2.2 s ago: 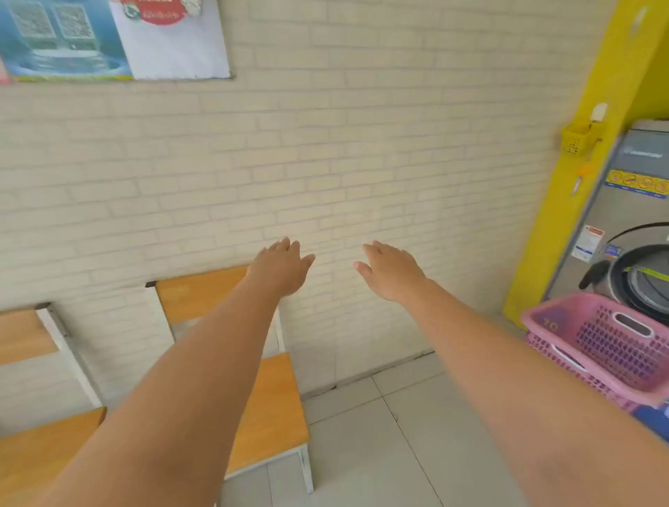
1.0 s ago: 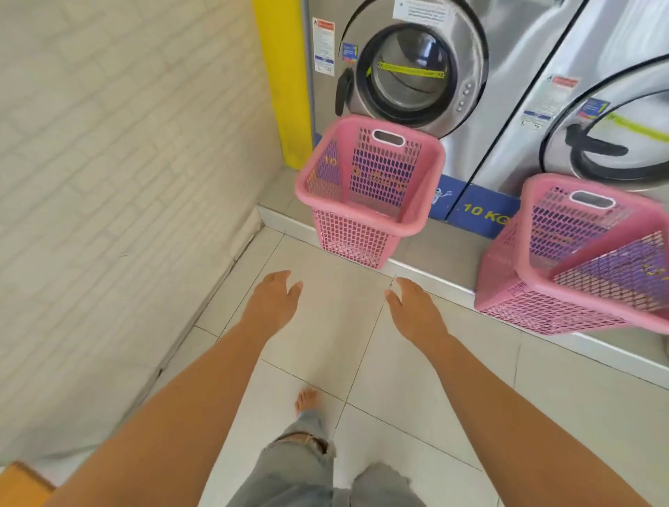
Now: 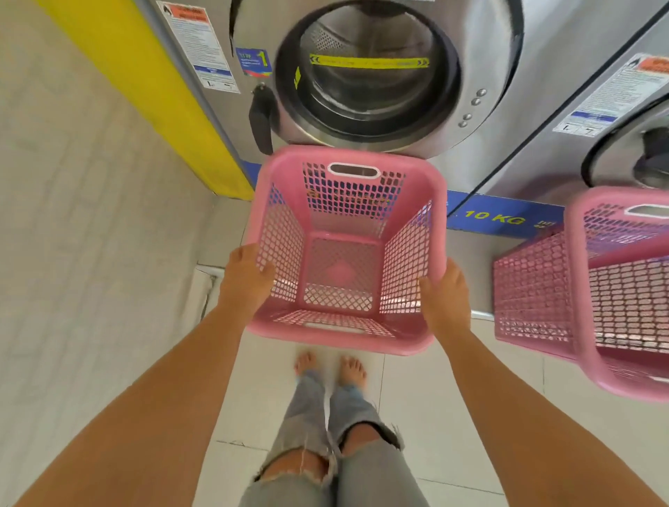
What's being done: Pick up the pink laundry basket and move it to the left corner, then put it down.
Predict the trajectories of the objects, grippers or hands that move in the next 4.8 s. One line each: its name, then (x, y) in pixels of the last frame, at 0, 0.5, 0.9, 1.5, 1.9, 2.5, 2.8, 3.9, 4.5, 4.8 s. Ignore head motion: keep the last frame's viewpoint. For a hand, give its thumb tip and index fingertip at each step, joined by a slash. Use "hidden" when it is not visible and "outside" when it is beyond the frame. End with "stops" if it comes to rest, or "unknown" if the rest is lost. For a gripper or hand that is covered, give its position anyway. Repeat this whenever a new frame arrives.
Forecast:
pink square laundry basket: (345, 251) (344, 251) (344, 258) (315, 308) (255, 370) outside outside outside outside outside
left hand: (269, 263)/(261, 246) (266, 239)/(268, 208) (265, 238)/(269, 209) (208, 318)/(204, 280) (115, 457)/(95, 418) outside outside outside outside outside
right hand: (423, 279)/(447, 264) (419, 258)/(433, 225) (429, 269)/(429, 234) (412, 298)/(403, 259) (331, 342)/(308, 305) (154, 505)/(101, 498) outside outside outside outside

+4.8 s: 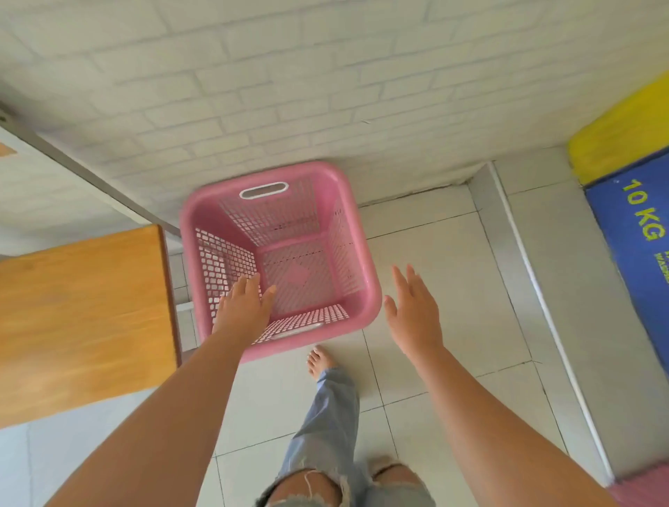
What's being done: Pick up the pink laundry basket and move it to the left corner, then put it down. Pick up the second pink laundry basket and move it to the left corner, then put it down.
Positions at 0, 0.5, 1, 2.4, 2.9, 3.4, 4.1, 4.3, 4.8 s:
pink square laundry basket: (643, 491) (643, 491) (643, 491) outside outside outside outside outside outside
left hand: (270, 286)/(255, 273) (441, 409)/(421, 380) outside outside outside outside outside outside unknown
right hand: (390, 296)/(397, 266) outside/(625, 488) outside outside outside outside outside outside unknown

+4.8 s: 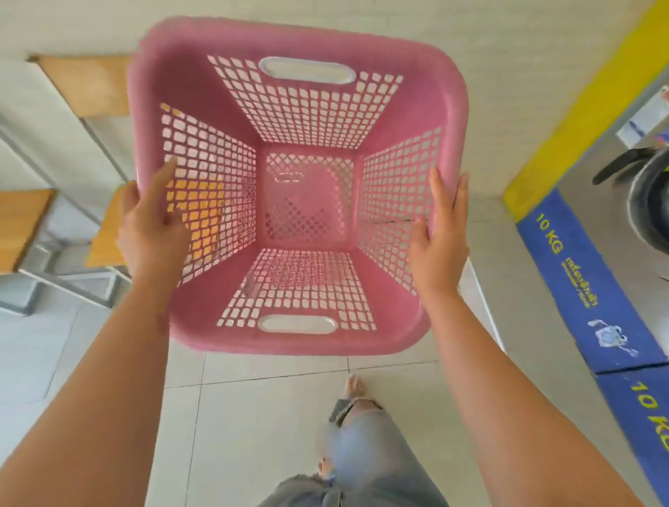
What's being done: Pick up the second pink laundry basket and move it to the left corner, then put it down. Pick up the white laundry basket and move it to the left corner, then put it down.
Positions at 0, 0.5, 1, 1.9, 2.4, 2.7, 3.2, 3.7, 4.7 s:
pink square laundry basket: (301, 190) (284, 186) (290, 217) (295, 239) stops
left hand: (169, 220)/(164, 161) (192, 174)/(192, 136) (220, 177)/(224, 154) (255, 214)/(251, 204) (261, 198)/(255, 192) (270, 203)/(266, 195) (330, 247)/(334, 238) (497, 436)/(506, 414) outside
right hand: (424, 226)/(436, 174) (361, 161)/(360, 123) (342, 167)/(340, 143) (329, 206)/(332, 194) (333, 194)/(340, 184) (351, 215)/(364, 206) (410, 318)/(429, 320) outside outside

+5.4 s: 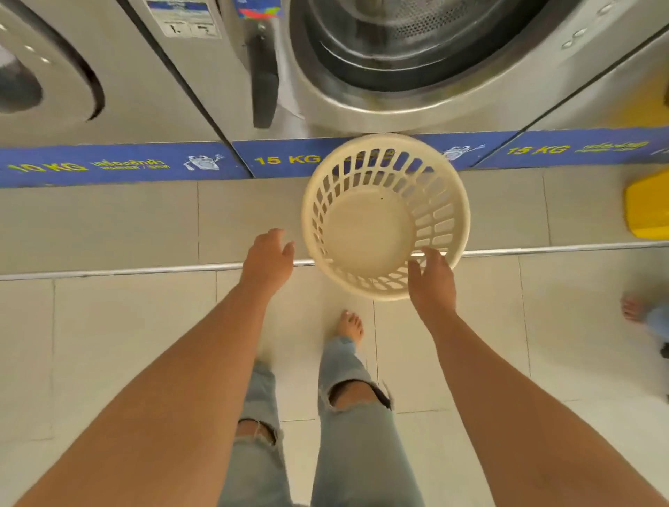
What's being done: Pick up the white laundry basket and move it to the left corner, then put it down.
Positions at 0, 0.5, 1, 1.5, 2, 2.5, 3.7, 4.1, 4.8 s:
white round laundry basket: (384, 217) (383, 217) (375, 228) (300, 280) (114, 359) outside outside outside outside
left hand: (289, 241)/(279, 231) (321, 221)/(313, 208) (301, 228)/(306, 205) (194, 303)/(197, 271) outside outside outside outside outside
right hand: (415, 257)/(423, 247) (451, 227)/(463, 208) (455, 230)/(450, 206) (389, 257)/(377, 228) (199, 300)/(169, 269) outside outside outside outside

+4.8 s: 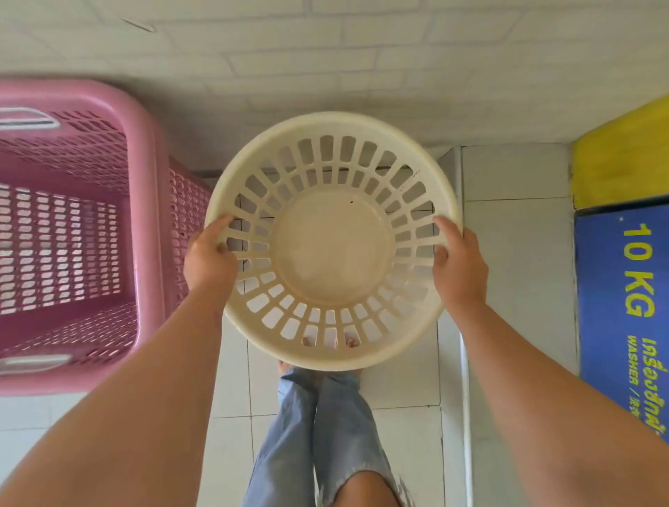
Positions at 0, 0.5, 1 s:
white round laundry basket: (333, 241) (326, 230) (328, 230)
left hand: (213, 251)/(227, 214) (234, 242)/(241, 211) (270, 239)/(253, 207)
right hand: (447, 250)/(439, 219) (419, 232)/(413, 206) (401, 240)/(415, 209)

